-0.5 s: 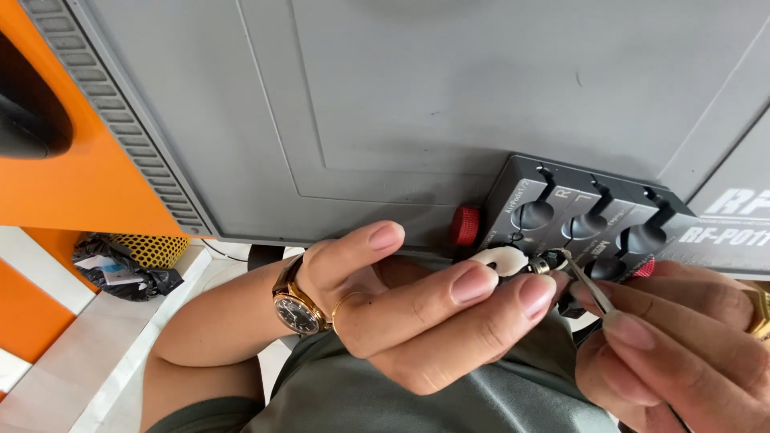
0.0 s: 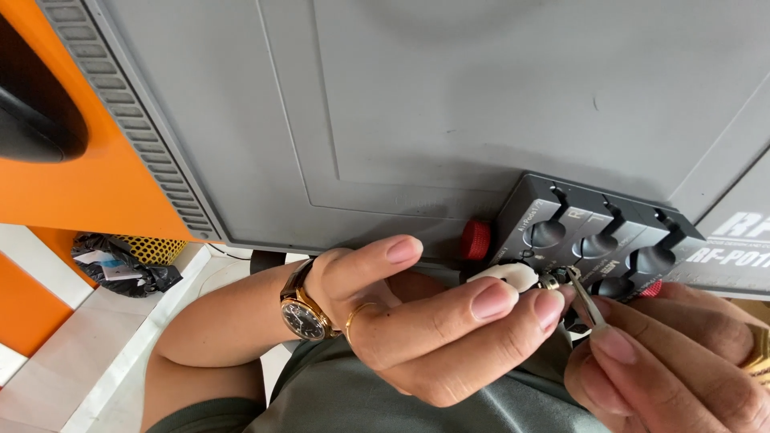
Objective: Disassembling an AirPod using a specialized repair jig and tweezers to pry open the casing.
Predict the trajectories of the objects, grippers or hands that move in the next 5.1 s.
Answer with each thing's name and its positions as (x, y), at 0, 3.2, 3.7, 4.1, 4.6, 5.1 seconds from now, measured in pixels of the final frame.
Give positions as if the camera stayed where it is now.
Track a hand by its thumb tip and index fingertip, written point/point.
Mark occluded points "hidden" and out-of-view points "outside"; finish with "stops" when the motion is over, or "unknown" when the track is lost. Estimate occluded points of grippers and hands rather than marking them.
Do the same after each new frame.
metal tweezers: (592, 309) (642, 317) (689, 307) (718, 301) (727, 310) (635, 403)
left hand: (538, 316)/(555, 301) (513, 335)/(527, 311) (494, 332)/(530, 317) (507, 325)/(528, 319) (501, 300)/(520, 318) (543, 372)/(510, 368)
right hand: (604, 343)/(617, 331) (635, 380)/(642, 360) unknown

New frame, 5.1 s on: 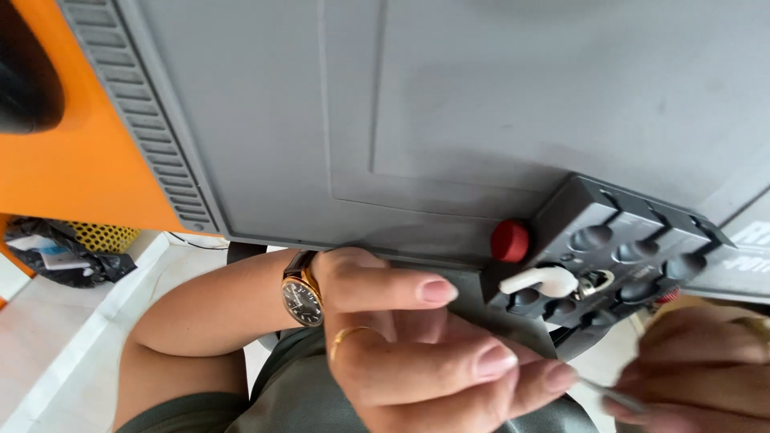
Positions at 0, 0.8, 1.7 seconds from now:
metal tweezers: (614, 395) (643, 327) (645, 381)
left hand: (559, 373)/(524, 369) (581, 319)/(535, 311) (541, 343)/(511, 342)
right hand: (629, 423)/(631, 407) (671, 364)/(677, 350) (636, 431)/(641, 402)

